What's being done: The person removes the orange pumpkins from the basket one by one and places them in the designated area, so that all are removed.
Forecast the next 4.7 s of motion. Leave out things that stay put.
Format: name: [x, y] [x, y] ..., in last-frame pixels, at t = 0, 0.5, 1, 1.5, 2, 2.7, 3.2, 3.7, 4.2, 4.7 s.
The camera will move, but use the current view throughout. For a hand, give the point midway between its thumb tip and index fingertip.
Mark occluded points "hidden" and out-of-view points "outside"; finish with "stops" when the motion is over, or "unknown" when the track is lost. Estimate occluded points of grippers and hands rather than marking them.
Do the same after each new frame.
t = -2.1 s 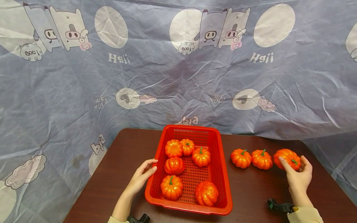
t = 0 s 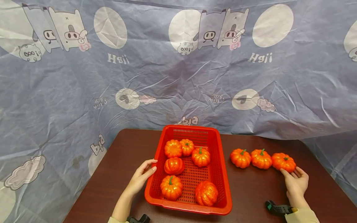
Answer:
right hand: [295, 168] [294, 167] [294, 166] [295, 167] [298, 160] [272, 140] [245, 133] [221, 133] [206, 138] [203, 144]

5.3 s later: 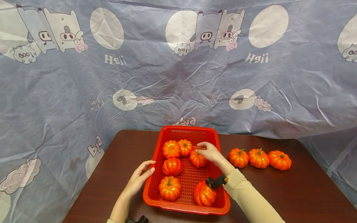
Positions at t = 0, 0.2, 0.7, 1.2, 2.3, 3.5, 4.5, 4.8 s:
small orange pumpkin: [198, 159] [198, 158] [197, 160] [197, 159] [213, 154] [238, 162] [244, 173] [245, 176]
right hand: [201, 149] [200, 151] [200, 154] [201, 150] [220, 143] [247, 153] [253, 162] [254, 165]

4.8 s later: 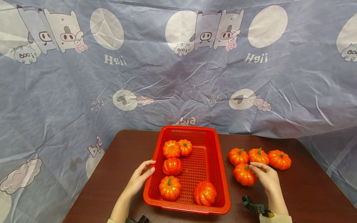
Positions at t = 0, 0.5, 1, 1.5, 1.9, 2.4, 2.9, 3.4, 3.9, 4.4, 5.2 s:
right hand: [253, 165] [254, 166] [258, 160] [249, 157] [242, 158] [225, 168] [212, 182] [208, 193] [210, 195] [210, 194] [207, 191]

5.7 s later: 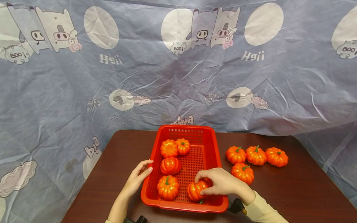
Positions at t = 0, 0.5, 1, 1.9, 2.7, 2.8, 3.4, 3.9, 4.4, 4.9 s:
small orange pumpkin: [198, 191] [196, 188] [195, 174] [225, 152] [250, 153] [252, 154] [264, 162] [264, 169] [265, 173] [264, 172]
right hand: [202, 189] [202, 188] [204, 175] [237, 153] [265, 154] [267, 154] [279, 162] [280, 168] [279, 172] [278, 173]

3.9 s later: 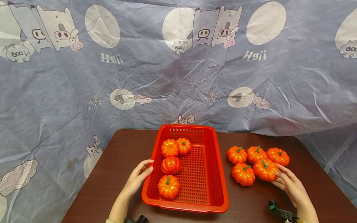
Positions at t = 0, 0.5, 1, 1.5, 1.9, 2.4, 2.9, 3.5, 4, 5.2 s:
right hand: [281, 169] [280, 172] [280, 173] [283, 170] [280, 161] [258, 146] [232, 136] [206, 133] [194, 136] [180, 152]

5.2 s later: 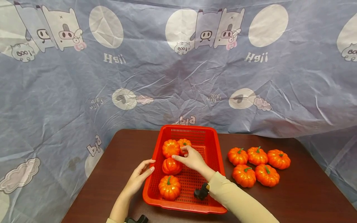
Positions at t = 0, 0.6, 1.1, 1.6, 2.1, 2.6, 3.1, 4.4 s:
small orange pumpkin: [172, 166] [172, 167] [172, 169] [173, 168] [173, 162] [184, 151] [202, 147] [252, 152]
right hand: [181, 153] [180, 158] [180, 163] [181, 164] [182, 159] [193, 150] [213, 147] [263, 155]

